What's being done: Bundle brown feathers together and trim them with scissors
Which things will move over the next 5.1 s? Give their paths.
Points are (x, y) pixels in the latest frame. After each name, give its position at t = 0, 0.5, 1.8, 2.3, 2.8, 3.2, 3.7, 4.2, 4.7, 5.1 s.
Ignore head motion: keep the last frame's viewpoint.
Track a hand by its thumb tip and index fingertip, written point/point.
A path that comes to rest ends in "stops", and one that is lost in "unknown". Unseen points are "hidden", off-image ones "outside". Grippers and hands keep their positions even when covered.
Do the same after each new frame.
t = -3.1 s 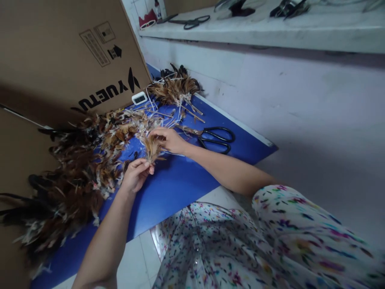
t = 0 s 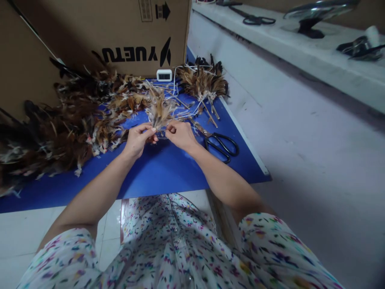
small brown feather bundle: (159, 112) (160, 114) (162, 120) (168, 121) (160, 115) (168, 118) (169, 115) (166, 116) (165, 119) (161, 119)
white string: (161, 132) (161, 132) (180, 162) (184, 146) (176, 158) (174, 158) (176, 155) (177, 156) (177, 159) (179, 161)
left hand: (158, 130)/(154, 132) (157, 131)/(155, 133) (153, 131)/(154, 135) (154, 132)/(154, 136) (150, 129)/(155, 131) (158, 134)/(161, 135) (158, 130)/(159, 132) (158, 127)/(158, 132) (157, 128)/(156, 129) (159, 133)/(159, 133)
right hand: (168, 132)/(166, 134) (164, 131)/(164, 133) (161, 140)/(161, 142) (156, 124)/(159, 124) (153, 129)/(155, 129) (156, 124)/(165, 134) (160, 124)/(164, 131) (158, 125)/(168, 132) (157, 130)/(167, 134) (155, 132)/(165, 137)

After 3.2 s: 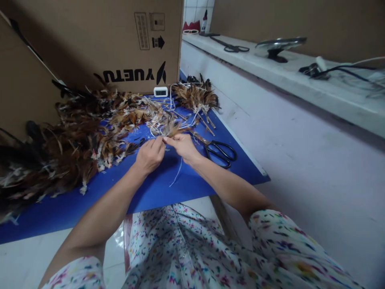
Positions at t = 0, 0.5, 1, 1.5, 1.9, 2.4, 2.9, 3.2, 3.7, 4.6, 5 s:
small brown feather bundle: (172, 130) (173, 128) (171, 128) (170, 132) (166, 132) (169, 140) (169, 146) (170, 146) (170, 150) stops
white string: (180, 167) (182, 165) (183, 165) (183, 168) (186, 170) (187, 170) (193, 162) (196, 162) hidden hidden hidden
left hand: (163, 146)/(166, 146) (164, 141)/(164, 143) (165, 139)/(164, 144) (162, 139)/(161, 141) (165, 145)/(165, 144) (167, 143)/(165, 144) (169, 144)/(165, 146) (172, 145)/(164, 144) (174, 150)/(169, 150) (172, 149)/(168, 148) (172, 147)/(168, 148)
right hand: (162, 136)/(170, 145) (165, 136)/(169, 142) (165, 137)/(173, 143) (163, 142)/(172, 145) (162, 143)/(170, 148) (164, 145)/(170, 147) (173, 143)/(172, 145) (176, 139)/(172, 142) (171, 144)/(168, 147) stops

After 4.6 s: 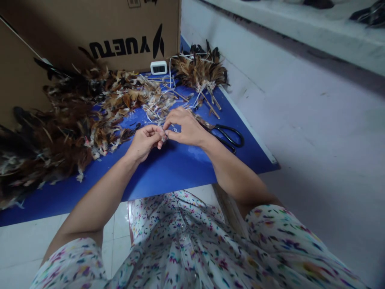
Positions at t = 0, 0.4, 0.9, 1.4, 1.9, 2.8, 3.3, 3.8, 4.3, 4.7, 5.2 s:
small brown feather bundle: (165, 137) (165, 137) (163, 138) (161, 134) (161, 134) (159, 133) (160, 136) (167, 143) (163, 149) (162, 149) (159, 147)
left hand: (167, 135)/(164, 134) (167, 133)/(163, 134) (165, 135)/(161, 134) (164, 134)/(156, 131) (161, 131)/(153, 128) (158, 128)/(152, 126) (158, 128)/(151, 126) (157, 129)/(154, 128) (154, 129)/(151, 125) (155, 128)/(150, 124) (159, 129)/(155, 123)
right hand: (166, 132)/(165, 132) (166, 130)/(167, 132) (165, 132)/(166, 135) (166, 129)/(163, 131) (164, 131)/(160, 132) (162, 128)/(159, 130) (160, 131)/(159, 131) (163, 131)/(161, 135) (161, 135)/(162, 140) (159, 136)/(160, 140) (215, 138)/(211, 133)

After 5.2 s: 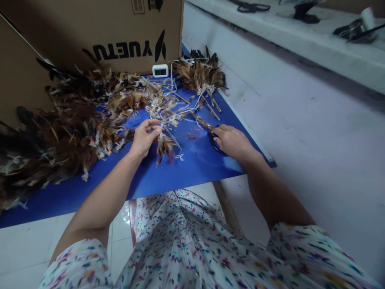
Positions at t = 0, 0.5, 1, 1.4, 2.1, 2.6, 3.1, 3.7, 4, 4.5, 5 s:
small brown feather bundle: (164, 146) (171, 147) (172, 147) (172, 146) (183, 152) (185, 154) (184, 161) (184, 165) (184, 166) stops
large black-handled scissors: (212, 132) (215, 133) (226, 138) (259, 165) (233, 162) (224, 162) (225, 162) (224, 162) (225, 163) (222, 163) (219, 163)
left hand: (164, 129)/(159, 123) (168, 132)/(163, 126) (169, 135)/(163, 129) (170, 136)/(166, 132) (175, 142)/(169, 142) (177, 145)/(173, 143) (177, 148)/(172, 149) (178, 152)/(173, 153) (179, 154)/(173, 154) (180, 156)/(174, 156) (181, 157)/(174, 157)
right hand: (216, 138)/(212, 133) (224, 139)/(222, 130) (236, 149)/(238, 135) (254, 180)/(259, 158) (229, 178)/(222, 157) (222, 176)/(214, 159) (224, 180)/(213, 161) (223, 181)/(213, 161) (225, 182)/(214, 162) (219, 178)/(212, 163) (215, 175)/(213, 165)

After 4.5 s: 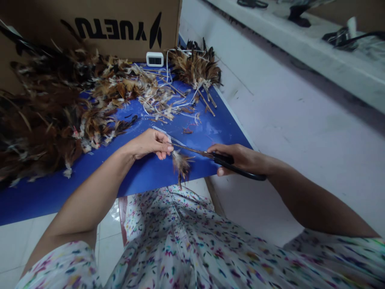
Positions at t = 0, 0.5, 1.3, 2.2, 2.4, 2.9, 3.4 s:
left hand: (177, 150)/(169, 151) (177, 152)/(170, 152) (178, 151)/(169, 151) (175, 146)/(168, 145) (175, 144)/(167, 143) (173, 145)/(166, 145) (174, 148)/(167, 148)
right hand: (216, 174)/(208, 158) (212, 170)/(208, 160) (213, 169)/(208, 163) (209, 168)/(206, 166) (205, 170)/(202, 162) (210, 170)/(203, 162) (206, 169)/(208, 165)

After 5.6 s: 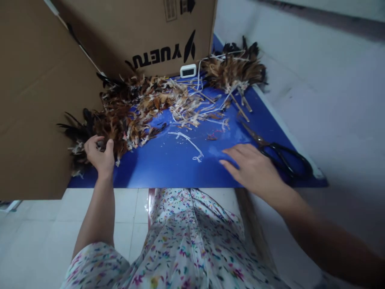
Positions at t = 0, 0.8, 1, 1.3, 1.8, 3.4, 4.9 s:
white string: (189, 140) (205, 130) (209, 127) (210, 128) (226, 118) stops
right hand: (224, 160)/(223, 153) (222, 136)/(220, 136) (230, 133)/(229, 135) (229, 136)/(228, 136) (242, 119)/(239, 118) (191, 126)/(188, 127) (191, 126)/(189, 129)

